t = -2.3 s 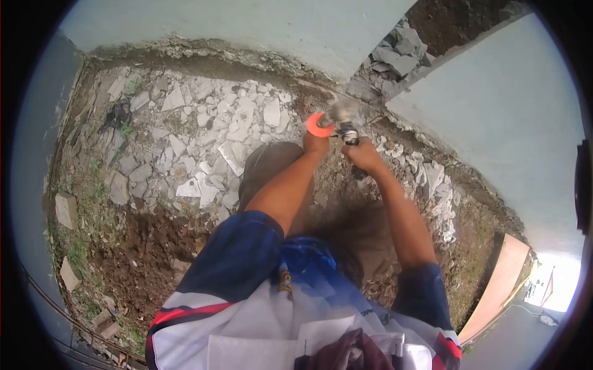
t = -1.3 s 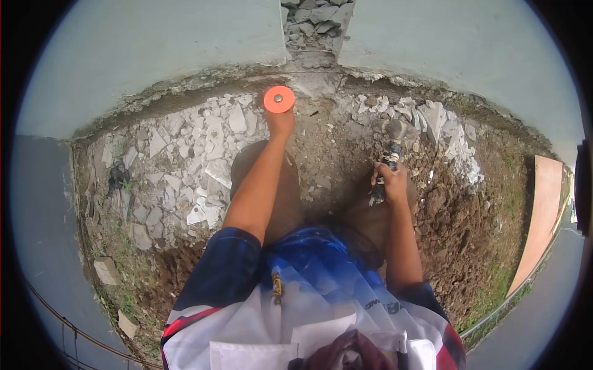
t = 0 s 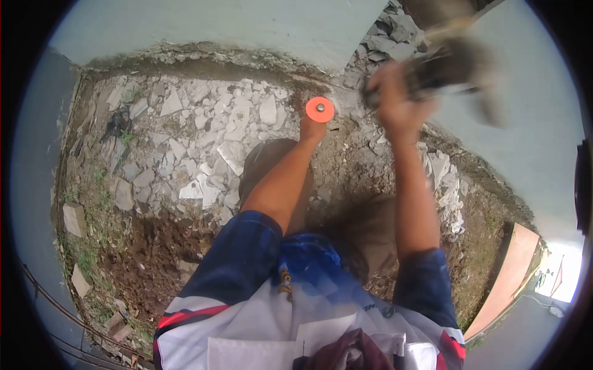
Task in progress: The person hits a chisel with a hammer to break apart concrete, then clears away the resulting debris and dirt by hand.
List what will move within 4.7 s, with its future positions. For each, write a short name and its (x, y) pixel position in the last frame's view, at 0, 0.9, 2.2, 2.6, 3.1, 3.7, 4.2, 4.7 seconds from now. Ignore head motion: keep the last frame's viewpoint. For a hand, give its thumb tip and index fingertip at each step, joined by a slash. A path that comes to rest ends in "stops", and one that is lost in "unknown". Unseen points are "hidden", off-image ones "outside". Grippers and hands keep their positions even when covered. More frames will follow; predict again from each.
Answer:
steel chisel with orange hand guard: (319, 110) (317, 111) (356, 155) (328, 101) (340, 115) (330, 108) (332, 109) (340, 146)
hammer with black wrapped handle: (440, 72) (406, 55) (413, 186) (410, 183) (492, 130) (494, 90) (408, 174) (412, 203)
left hand: (322, 115)/(320, 108) (321, 117)/(316, 109) (367, 158)/(365, 154) (340, 106)/(334, 98) (340, 121)/(339, 113) (335, 122)/(330, 113) (337, 114)/(334, 105) (343, 160)/(342, 154)
right hand: (386, 71)/(383, 70) (387, 89)/(392, 86) (408, 184)/(403, 184) (402, 185)/(399, 186) (455, 130)/(456, 123) (442, 71)/(437, 76) (406, 187)/(414, 185) (408, 214)/(413, 216)

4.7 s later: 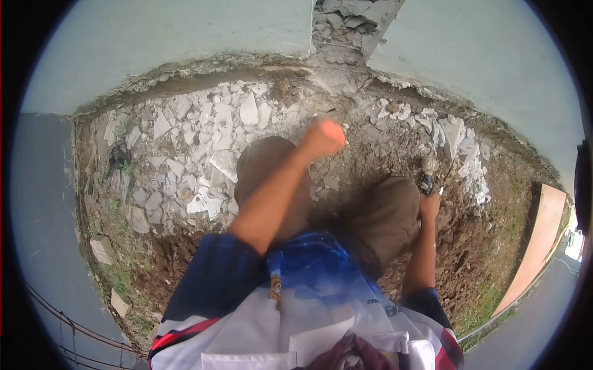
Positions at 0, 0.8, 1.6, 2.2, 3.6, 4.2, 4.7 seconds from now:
steel chisel with orange hand guard: (332, 132) (338, 158) (333, 154) (330, 151) (339, 148) (331, 158) (328, 171)
hammer with black wrapped handle: (427, 179) (447, 189) (360, 199) (354, 185) (399, 188) stops
left hand: (337, 148)/(336, 140) (331, 145)/(334, 144) (327, 142)/(331, 140) (325, 136)/(333, 136) (338, 158)/(336, 151) (333, 159)/(335, 159) (328, 156)/(332, 157)
right hand: (423, 193)/(430, 194) (431, 195)/(434, 196) (364, 201)/(367, 190) (370, 192)/(371, 178) (404, 200)/(412, 192) stops

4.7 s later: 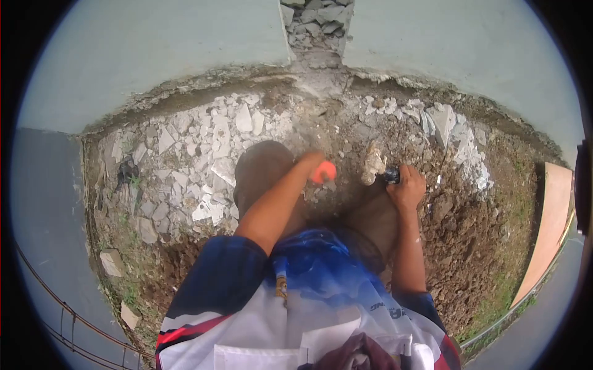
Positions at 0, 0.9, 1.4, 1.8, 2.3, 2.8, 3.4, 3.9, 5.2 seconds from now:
steel chisel with orange hand guard: (322, 170) (324, 138) (315, 133) (315, 135) (315, 134) (317, 136) (320, 159) (326, 171) (324, 175)
hammer with black wrapped handle: (386, 172) (395, 150) (351, 156) (431, 186) (435, 174) (429, 173) (394, 148) (397, 153) (399, 154)
left hand: (322, 156)/(326, 156) (315, 131)/(318, 127) (304, 130)/(311, 122) (303, 131)/(311, 122) (304, 131)/(312, 122) (305, 133)/(314, 125) (332, 160)/(332, 157) (332, 163)/(328, 167) (319, 162)/(323, 161)
right hand: (395, 184)/(402, 175) (380, 157)/(389, 152) (335, 161)/(336, 157) (355, 161)/(359, 121) (354, 140)/(360, 129) (334, 151)/(344, 127) (374, 159)/(376, 159) (380, 154)/(380, 155) (384, 156)/(385, 155)

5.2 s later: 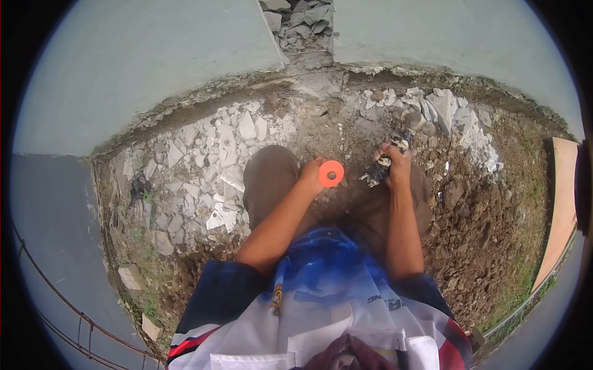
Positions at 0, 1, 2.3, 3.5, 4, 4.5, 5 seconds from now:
steel chisel with orange hand guard: (330, 173) (330, 158) (332, 157) (347, 143) (335, 146) (330, 136) (323, 127)
hammer with black wrapped handle: (400, 143) (347, 177) (390, 173) (421, 183) (392, 147) (344, 140) (347, 147)
left hand: (324, 160)/(328, 159) (324, 141)/(336, 141) (329, 152)/(335, 145) (337, 135)/(348, 132) (326, 139)/(331, 133) (324, 131)/(334, 127) (323, 122)/(327, 117)
right hand: (386, 147)/(387, 146) (341, 189)/(343, 186) (348, 190)/(348, 180) (379, 167)/(389, 161) (369, 164)/(372, 167) (346, 163)/(347, 163) (347, 163)/(347, 160)

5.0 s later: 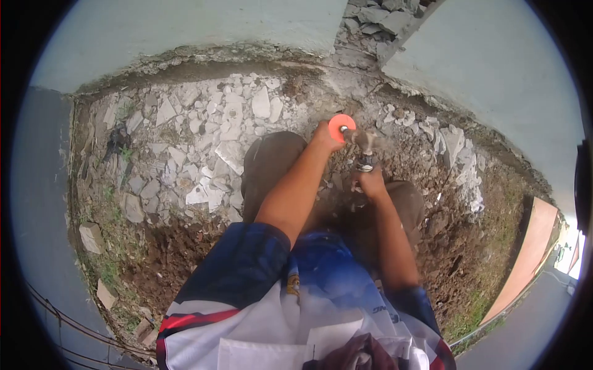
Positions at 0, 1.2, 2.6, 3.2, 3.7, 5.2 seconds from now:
steel chisel with orange hand guard: (340, 128) (361, 151) (367, 133) (354, 177) (343, 147) (339, 171)
hammer with black wrapped handle: (365, 157) (518, 222) (414, 161) (405, 174) (478, 233) (406, 178)
left hand: (341, 123)/(348, 119) (356, 137)/(360, 140) (362, 121)/(367, 121) (347, 163)/(352, 163) (336, 136)/(344, 135) (346, 167)/(341, 167)
right hand: (361, 174)/(361, 170) (493, 199)/(500, 199) (394, 164)/(395, 164) (388, 176)/(388, 177) (436, 205)/(450, 204) (386, 185)/(386, 187)

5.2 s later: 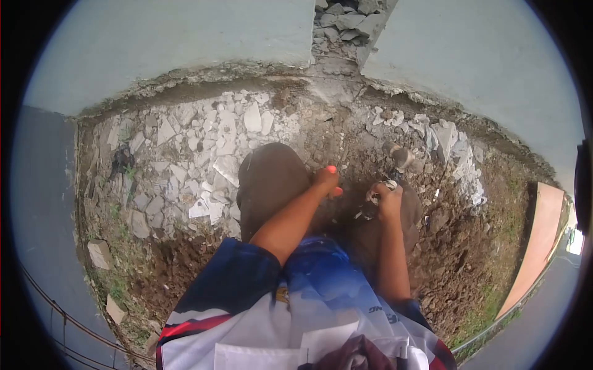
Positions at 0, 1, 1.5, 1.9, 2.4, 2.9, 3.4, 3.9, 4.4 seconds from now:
steel chisel with orange hand guard: (333, 177) (352, 159) (355, 156) (359, 164) (370, 148) (374, 141) (372, 138) (371, 135) (346, 166)
hammer with black wrapped handle: (395, 176) (439, 174) (393, 179) (437, 178) (391, 174) (442, 170) (514, 182) (543, 171) (390, 159)
left hand: (339, 172)/(334, 173) (347, 148)/(355, 147) (350, 145)/(356, 145) (354, 150)/(355, 150) (361, 139)/(366, 140) (362, 131)/(368, 134) (361, 127)/(364, 129) (360, 124)/(364, 125) (341, 154)/(344, 156)
right hand: (376, 185)/(376, 186) (409, 180)/(417, 176) (375, 189)/(375, 190) (415, 186)/(417, 185) (383, 178)/(384, 176) (422, 164)/(424, 166) (474, 149)/(472, 147) (501, 145)/(496, 142) (380, 164)/(378, 164)

